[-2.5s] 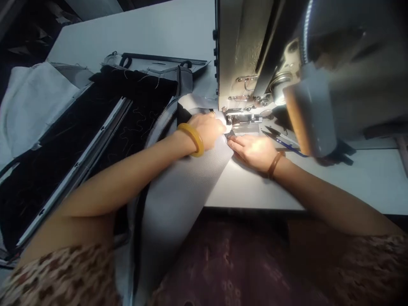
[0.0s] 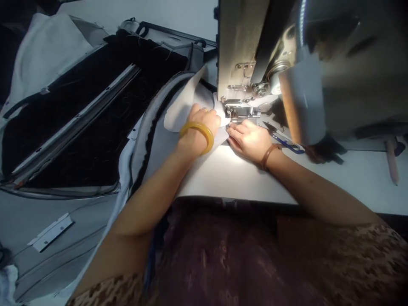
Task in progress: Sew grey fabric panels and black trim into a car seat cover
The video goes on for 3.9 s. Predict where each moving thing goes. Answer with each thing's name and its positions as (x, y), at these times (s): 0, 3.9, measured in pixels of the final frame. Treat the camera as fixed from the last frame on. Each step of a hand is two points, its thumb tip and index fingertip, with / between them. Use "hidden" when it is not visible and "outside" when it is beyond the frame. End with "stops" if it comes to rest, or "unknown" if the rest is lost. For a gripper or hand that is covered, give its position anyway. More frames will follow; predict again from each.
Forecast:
black and grey car seat cover: (102, 136) (37, 205)
left hand: (211, 122)/(214, 128) (118, 211)/(132, 186)
right hand: (229, 136)/(228, 131) (192, 247)/(201, 248)

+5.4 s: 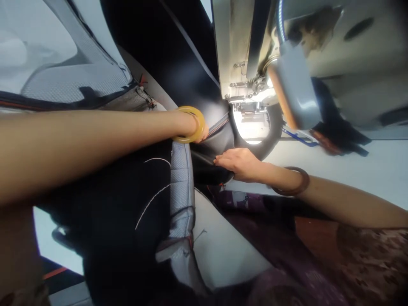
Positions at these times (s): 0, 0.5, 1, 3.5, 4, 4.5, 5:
black and grey car seat cover: (143, 157) (158, 129) (160, 138) (169, 110) (171, 112) (167, 113) (170, 116)
curved grey fabric strip: (268, 143) (256, 138) (225, 127) (205, 104) stops
left hand: (199, 139)/(198, 139) (233, 129)/(237, 134) (208, 126)/(198, 127) (224, 123)/(227, 125) (227, 122)/(230, 124) stops

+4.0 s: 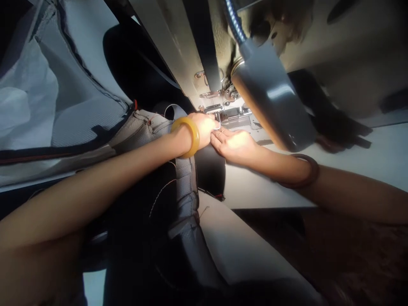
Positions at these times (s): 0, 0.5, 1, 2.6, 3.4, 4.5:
black and grey car seat cover: (143, 132) (140, 134) (144, 136) (142, 137) (141, 138) (116, 139)
curved grey fabric strip: (182, 115) (182, 115) (182, 113) (208, 115) hidden (182, 125)
left hand: (210, 131)/(214, 132) (211, 132)/(215, 133) (213, 132)/(214, 132) (211, 140)/(212, 134) (209, 137)/(211, 134) (207, 143)/(212, 147)
right hand: (218, 140)/(210, 138) (222, 145)/(213, 143) (218, 145)/(210, 140) (224, 154)/(220, 155) (226, 145)/(219, 144) unknown

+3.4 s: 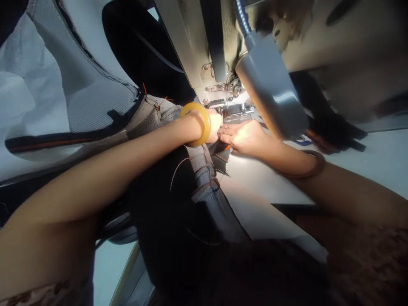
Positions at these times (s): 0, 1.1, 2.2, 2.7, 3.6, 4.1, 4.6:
black and grey car seat cover: (147, 128) (123, 126) (134, 133) (121, 124) (124, 173) (149, 150) (155, 133)
curved grey fabric strip: hidden (186, 118) (184, 112) (187, 111) (191, 109) (185, 103) (187, 104)
left hand: (212, 132)/(214, 129) (210, 137)/(214, 141) (213, 134)/(216, 137) unknown

